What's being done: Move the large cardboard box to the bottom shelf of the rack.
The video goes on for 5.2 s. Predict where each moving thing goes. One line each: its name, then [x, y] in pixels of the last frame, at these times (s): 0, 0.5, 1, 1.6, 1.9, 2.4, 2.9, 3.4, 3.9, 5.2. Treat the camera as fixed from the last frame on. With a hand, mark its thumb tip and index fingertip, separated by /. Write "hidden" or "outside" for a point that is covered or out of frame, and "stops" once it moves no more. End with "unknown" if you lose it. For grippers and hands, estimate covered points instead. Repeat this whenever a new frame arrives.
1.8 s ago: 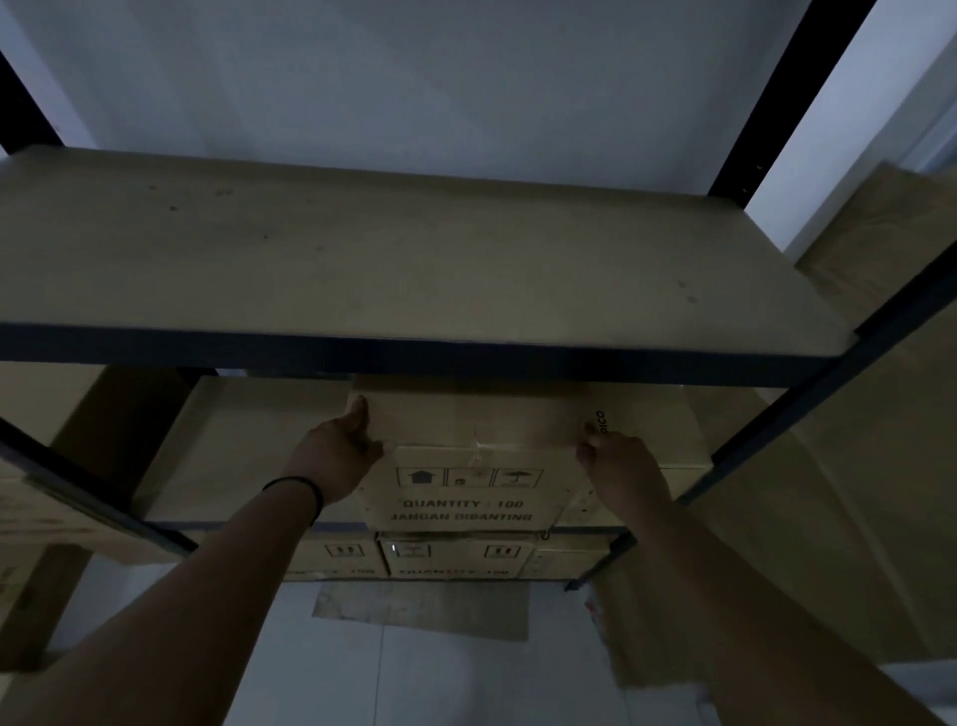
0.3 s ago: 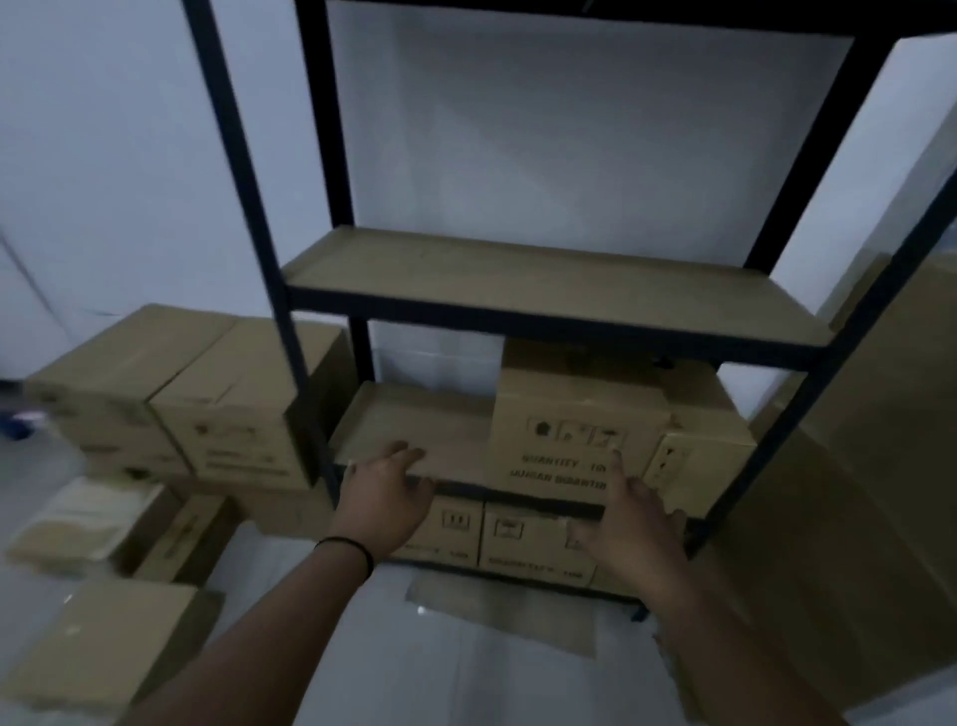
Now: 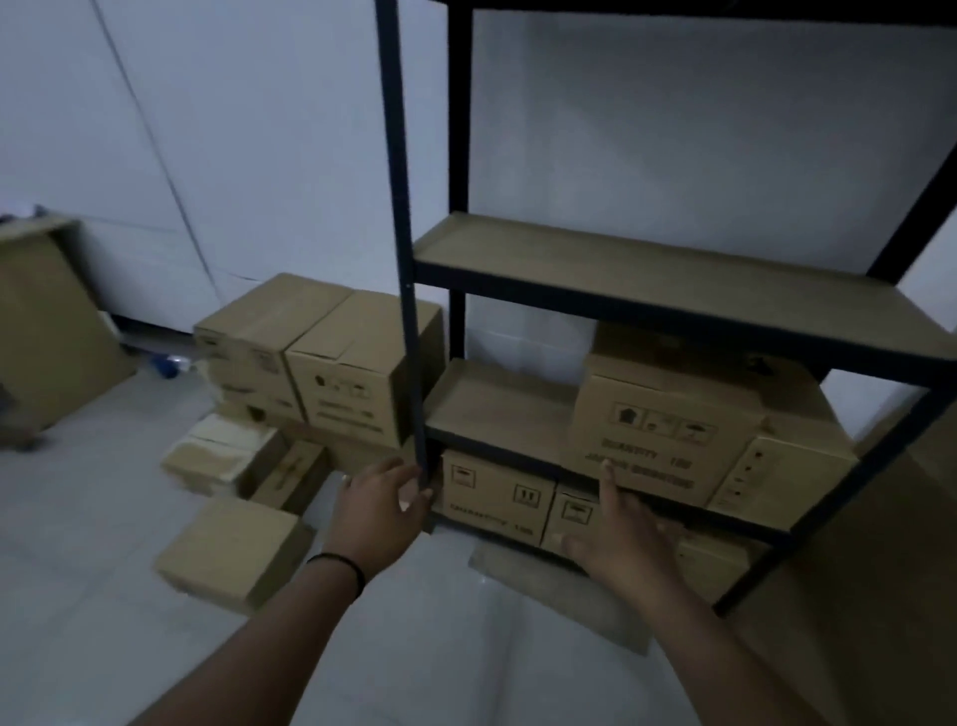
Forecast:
large cardboard box with torn QUANTITY print: [269, 341] [269, 341] [269, 341] [269, 341] [269, 341] [269, 341] [269, 341] [282, 328] [295, 339] [259, 299]
left hand: [427, 487]/[419, 465] [146, 500]/[149, 477] [20, 455]/[28, 439] [90, 352]/[89, 341] [94, 321]/[93, 311] [115, 297]/[120, 286] [156, 290]/[158, 278] [194, 296]/[198, 288] [209, 316]/[216, 319] [174, 251]/[189, 262]
right hand: [551, 524]/[615, 453] [292, 503]/[366, 431] [193, 458]/[260, 406] [214, 361]/[256, 348] [205, 335]/[240, 325] [199, 317]/[230, 317] [236, 310]/[260, 315] [263, 323]/[272, 330] [262, 335]/[293, 342] [227, 267]/[247, 278]

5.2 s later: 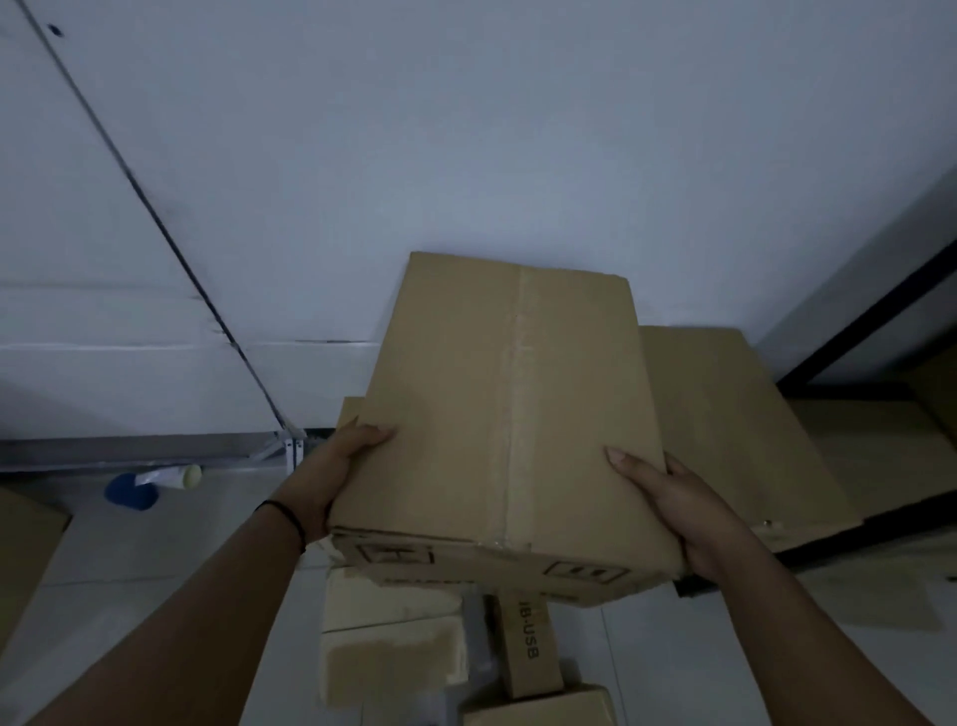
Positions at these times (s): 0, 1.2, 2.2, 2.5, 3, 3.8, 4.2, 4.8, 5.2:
large cardboard box with torn QUANTITY print: [508, 427] [910, 630] hidden hidden hidden hidden hidden hidden hidden

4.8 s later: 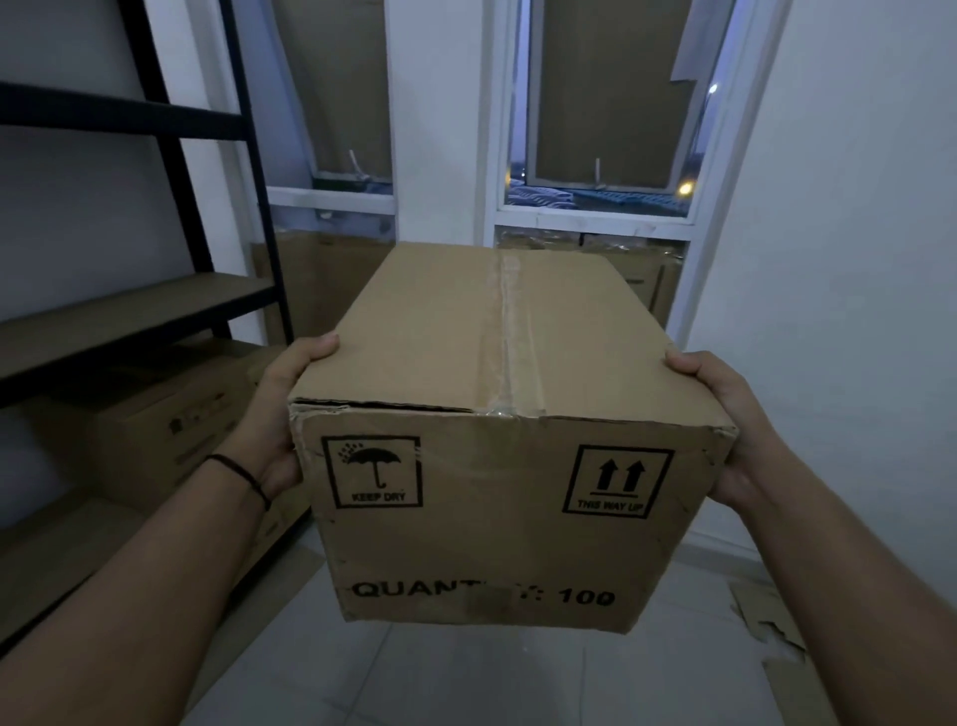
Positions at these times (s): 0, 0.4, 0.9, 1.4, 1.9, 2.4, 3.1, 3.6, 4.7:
large cardboard box with torn QUANTITY print: [505, 430] [434, 370] [378, 363] [344, 391] [257, 478] [195, 532] [161, 476] [104, 481] [71, 489]
left hand: [342, 337]/[375, 341] [302, 307]/[328, 307] [243, 323]/[265, 323] [189, 390]/[216, 380] [56, 518]/[86, 509] outside/[9, 600] [10, 537]/[26, 529] outside outside
right hand: [663, 354]/[625, 365] [550, 313]/[529, 323] [466, 305]/[447, 316] [411, 315]/[392, 329] [329, 381]/[312, 400] [267, 424]/[252, 447] [216, 404]/[210, 420] [168, 413]/[163, 430] [141, 429]/[135, 444]

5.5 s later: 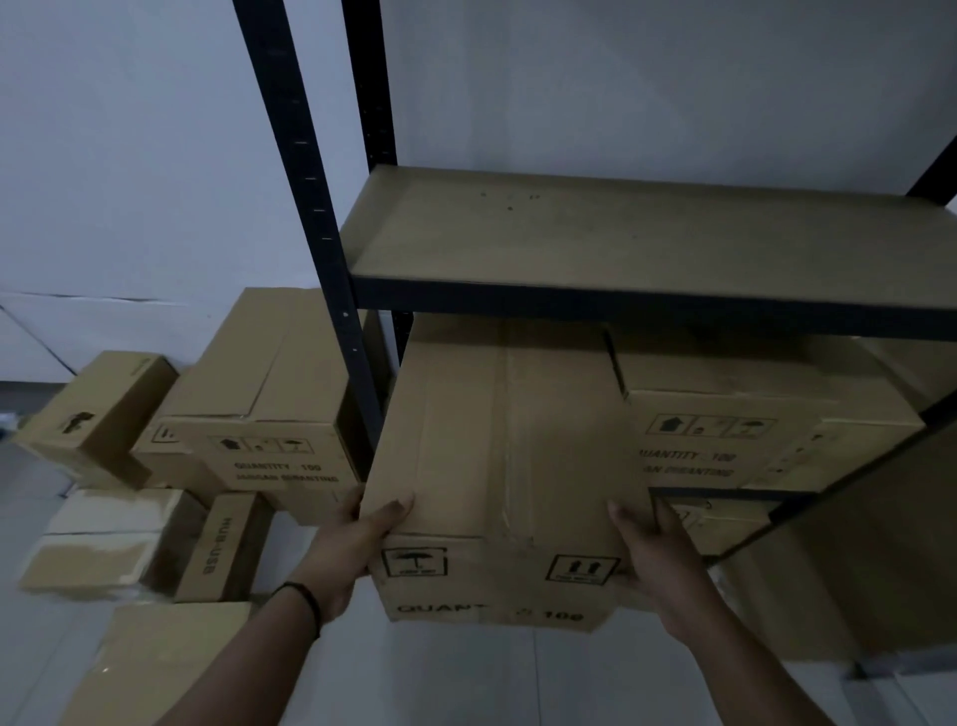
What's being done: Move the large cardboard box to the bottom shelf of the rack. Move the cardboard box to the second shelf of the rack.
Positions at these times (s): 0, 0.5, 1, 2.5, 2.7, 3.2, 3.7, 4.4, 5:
large cardboard box with torn QUANTITY print: [505, 472] [517, 463] [514, 446] [500, 416] [501, 417] [502, 410] [511, 378] stops
left hand: [418, 498]/[397, 483] [451, 536]/[391, 448] [440, 469]/[423, 423] [446, 373]/[446, 350] [446, 370]/[447, 347] [457, 391]/[447, 350] [456, 440]/[444, 398] outside outside
right hand: [606, 499]/[632, 483] [585, 522]/[629, 482] [595, 473]/[623, 456] [624, 379]/[620, 379] [622, 378]/[612, 367] [611, 421]/[621, 373] [657, 483]/[703, 419] outside outside

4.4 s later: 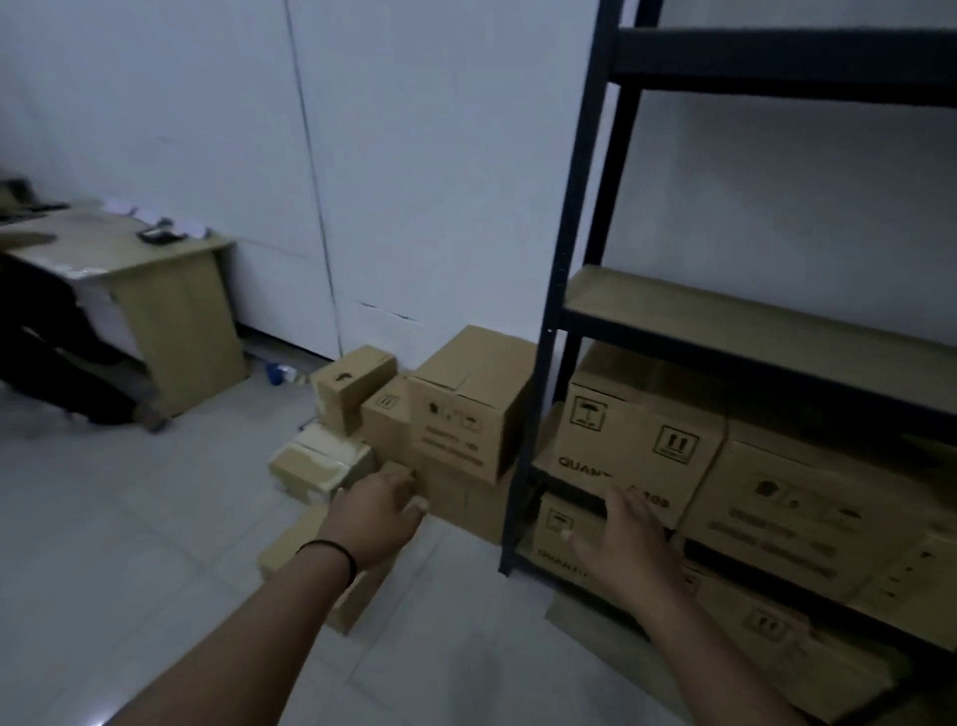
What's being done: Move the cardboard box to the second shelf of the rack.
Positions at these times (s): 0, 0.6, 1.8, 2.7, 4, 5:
small cardboard box with shipping labels: [307, 561] [307, 561] [307, 561] [307, 561] [324, 563] [346, 580]
left hand: [424, 500]/[414, 492] [171, 517]/[171, 493] [241, 422]/[244, 411] [250, 505]/[254, 489] [294, 568]/[292, 526] [323, 565]/[330, 528]
right hand: [565, 521]/[601, 481] [317, 525]/[368, 485] [325, 436]/[357, 432] [309, 532]/[341, 530] [338, 589]/[377, 588] [336, 598]/[383, 602]

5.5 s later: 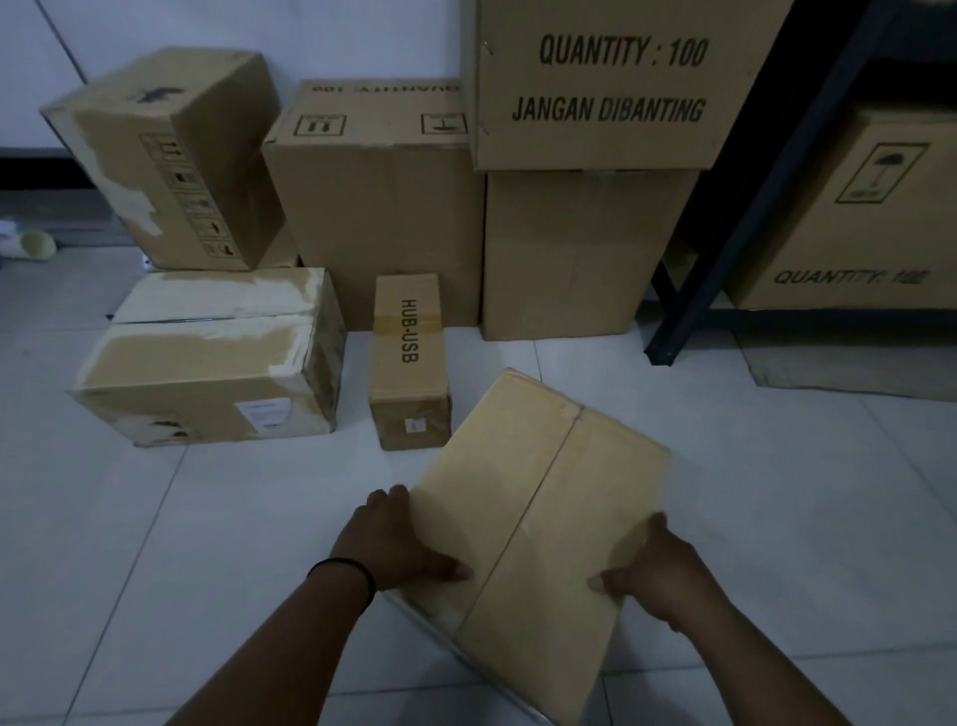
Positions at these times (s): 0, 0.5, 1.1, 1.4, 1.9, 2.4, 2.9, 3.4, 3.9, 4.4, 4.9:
small cardboard box with shipping labels: [531, 539] [551, 547] [575, 494] [587, 446] [613, 52] hidden hidden hidden hidden hidden hidden
left hand: [464, 569]/[408, 496] [504, 573]/[471, 536] [480, 458]/[485, 455] [452, 385]/[476, 381] outside unknown
right hand: [579, 579]/[659, 519] [593, 550]/[621, 551] [669, 475]/[659, 459] [738, 433]/[702, 403] outside unknown

